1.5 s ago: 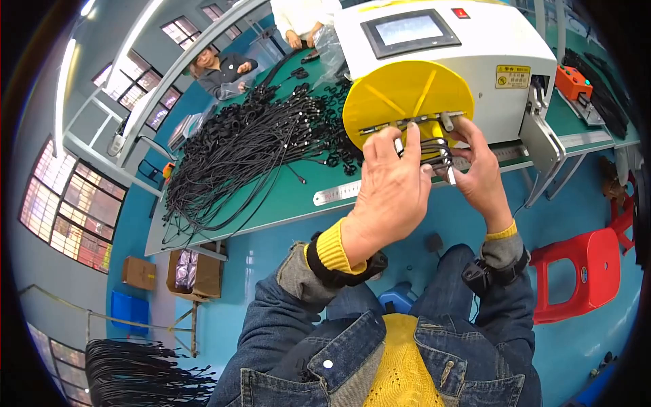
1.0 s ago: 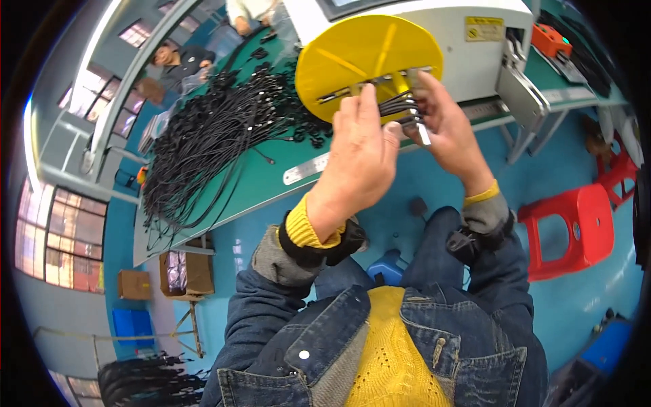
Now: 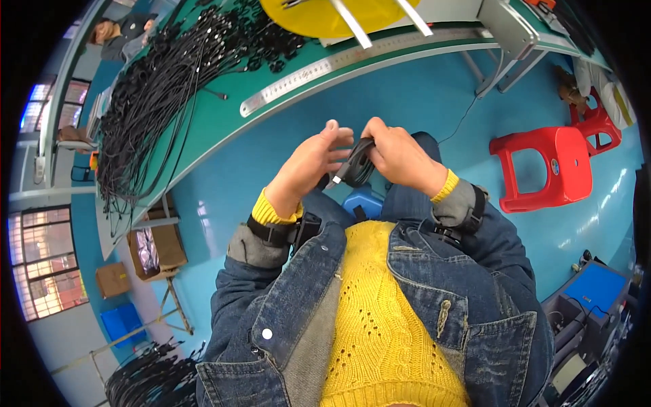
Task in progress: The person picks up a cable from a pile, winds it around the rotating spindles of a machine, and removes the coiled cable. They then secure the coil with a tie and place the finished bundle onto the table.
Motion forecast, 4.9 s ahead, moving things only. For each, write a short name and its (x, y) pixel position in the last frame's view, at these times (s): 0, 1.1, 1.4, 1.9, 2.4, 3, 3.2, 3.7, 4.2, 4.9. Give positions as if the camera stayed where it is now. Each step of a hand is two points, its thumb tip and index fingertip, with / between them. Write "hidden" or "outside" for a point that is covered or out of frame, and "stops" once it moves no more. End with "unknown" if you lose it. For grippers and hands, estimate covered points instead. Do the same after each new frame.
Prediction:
black cable: (357, 163) (349, 192) (344, 190) (328, 189) (250, 96) (271, 54) (263, 57) (274, 107) (313, 157) (329, 168)
small black tie loop: hidden hidden hidden hidden (288, 65) (303, 59) (302, 55) (296, 108) (351, 150) (340, 166)
left hand: (361, 140)/(362, 149) (359, 198)/(364, 210) (357, 204)/(362, 213) (339, 202)/(342, 203) (268, 97)/(270, 101) (277, 68)/(274, 71) (274, 64)/(274, 67) (287, 109)/(293, 107) (331, 169)/(334, 173) (344, 188)/(347, 173)
right hand: (371, 146)/(373, 135) (355, 187)/(354, 185) (357, 187)/(358, 183) (338, 184)/(331, 176) (293, 64)/(291, 60) (302, 62)/(304, 62) (300, 55)/(302, 57) (300, 104)/(303, 112) (351, 163)/(346, 158) (336, 150)/(340, 149)

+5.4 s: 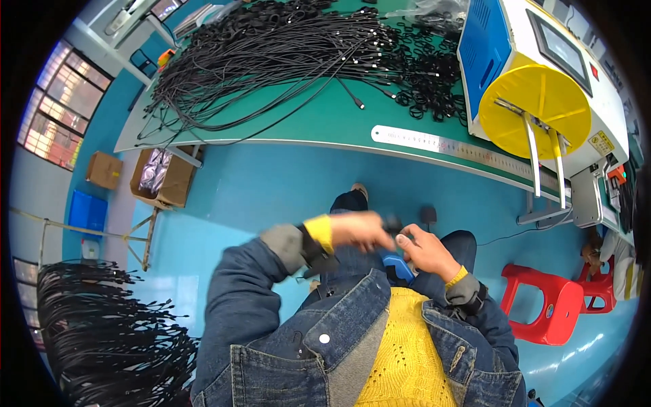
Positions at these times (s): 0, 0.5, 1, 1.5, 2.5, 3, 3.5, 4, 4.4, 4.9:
black cable: hidden (307, 88) (306, 66) (436, 197) (511, 120) (513, 123) (540, 149) (556, 155) (544, 154) (544, 166)
left hand: (392, 235)/(383, 236) (332, 78)/(323, 76) (325, 57)/(331, 49) (420, 195)/(425, 189) (511, 129)/(515, 118) (505, 129)/(511, 116) (512, 163)/(520, 144) (537, 172)/(558, 149) (535, 162)/(548, 124) (539, 178)/(543, 146)
right hand: (400, 239)/(408, 238) (411, 250)/(416, 250) (448, 231)/(457, 214) (534, 241)/(551, 230) (544, 161)/(545, 160) (493, 233)/(492, 232) (482, 236)/(481, 236) (517, 218)/(517, 216) (532, 175)/(563, 149) (527, 174)/(555, 152)

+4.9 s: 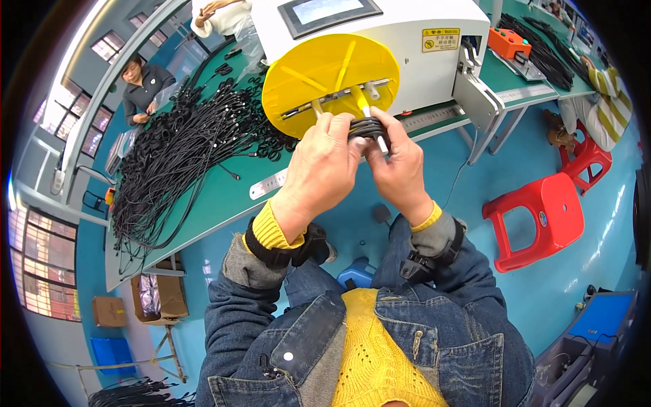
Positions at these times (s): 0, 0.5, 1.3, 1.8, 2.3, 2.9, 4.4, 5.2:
black cable: (364, 128) (389, 213) (349, 257) (328, 257) (286, 255) (252, 233) (321, 238) hidden
left hand: (360, 144)/(345, 115) (380, 227)/(367, 216) (361, 270)/(354, 268) (340, 271)/(338, 271) (299, 257)/(301, 260) (266, 226)/(273, 224) (336, 255)/(333, 245) (171, 162)/(171, 164)
right hand: (357, 146)/(373, 104) (384, 213)/(389, 198) (351, 252)/(355, 244) (328, 254)/(323, 244) (266, 180)/(269, 175) (257, 156)/(259, 163) (309, 234)/(318, 222) (350, 262)/(354, 261)

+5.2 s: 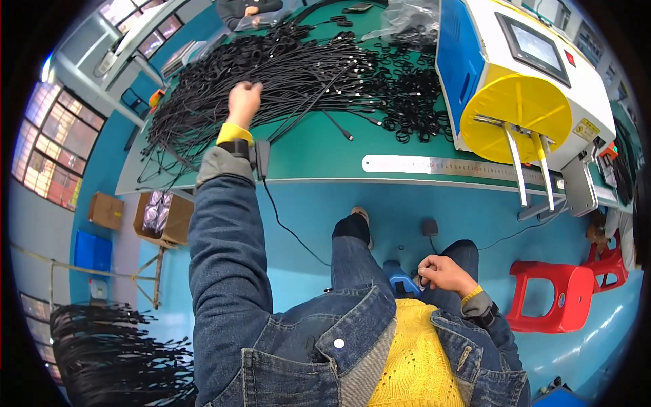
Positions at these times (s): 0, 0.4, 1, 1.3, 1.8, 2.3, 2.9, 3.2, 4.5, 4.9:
black cable: hidden (268, 113) (364, 218) (424, 252) (503, 151) (497, 133) (507, 140) (526, 156) (532, 162) (530, 162)
left hand: (267, 83)/(262, 87) (284, 95)/(280, 98) (358, 213)/(367, 204) (428, 254)/(439, 245) (511, 162)/(515, 154) (500, 140)/(500, 135) (499, 145)/(500, 131) (497, 168)/(501, 152) (519, 193)/(538, 181) (524, 190)/(530, 178)
right hand: (421, 272)/(422, 273) (425, 272)/(425, 274) (507, 251)/(546, 224) (489, 265)/(502, 247) (543, 183)/(550, 176) (530, 173)/(530, 172) (495, 250)/(494, 248) (491, 252)/(489, 251) (531, 191)/(536, 195) (528, 197)/(536, 197)

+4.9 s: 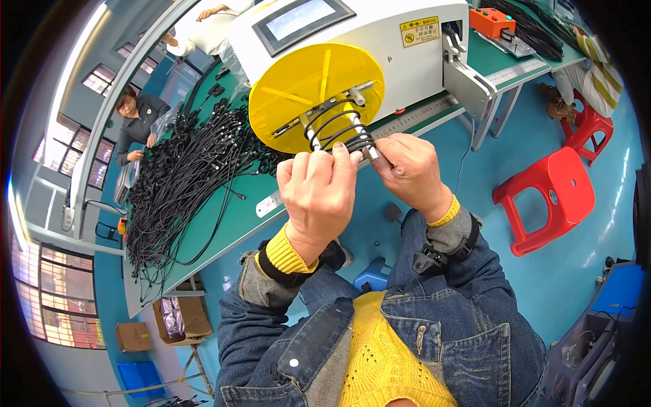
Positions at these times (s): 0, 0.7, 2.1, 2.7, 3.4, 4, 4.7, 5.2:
black cable: (338, 129) (347, 134) (362, 229) (351, 263) (329, 250) (266, 249) (252, 172) (238, 184)
small black tie loop: hidden hidden hidden hidden hidden hidden (272, 172) (253, 173)
left hand: (346, 159)/(338, 146) (344, 154)/(311, 113) (363, 227)/(356, 223) (365, 270)/(365, 272) (336, 251)/(338, 243) (279, 243)/(280, 245) (263, 165)/(265, 170) (248, 177)/(250, 178)
right hand: (373, 154)/(377, 149) (363, 154)/(365, 90) (367, 214)/(368, 206) (359, 256)/(358, 248) (334, 271)/(322, 230) (275, 173)/(274, 165) (276, 172)/(279, 167) (284, 162)/(286, 155)

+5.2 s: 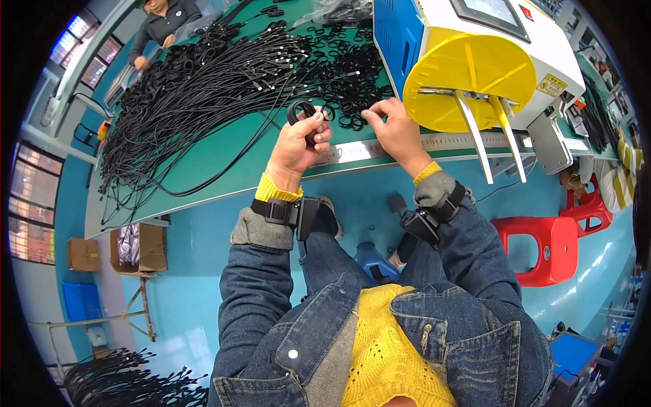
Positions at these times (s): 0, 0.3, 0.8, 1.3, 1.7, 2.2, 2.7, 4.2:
black cable: (302, 117) (321, 148) (379, 227) (376, 237) (375, 235) (386, 248) (360, 229) hidden
black cable: (220, 173) (220, 173) (220, 173) (220, 173) (220, 173) (220, 173) (220, 173) (213, 131)
small black tie loop: (328, 113) (352, 149) (402, 206) (389, 229) (381, 236) (371, 231) (361, 226) hidden
left hand: (319, 114)/(321, 117) (340, 151)/(342, 153) (393, 239)/(395, 236) (387, 259)/(394, 231) (384, 263)/(386, 247) (400, 263)/(397, 254) (362, 211)/(380, 224) (236, 126)/(239, 111)
right hand: (364, 116)/(368, 110) (361, 151)/(354, 151) (408, 220)/(397, 202) (394, 245)/(385, 226) (383, 232)/(385, 216) (381, 236)/(393, 223) (398, 201)/(399, 215) (430, 230)/(448, 203)

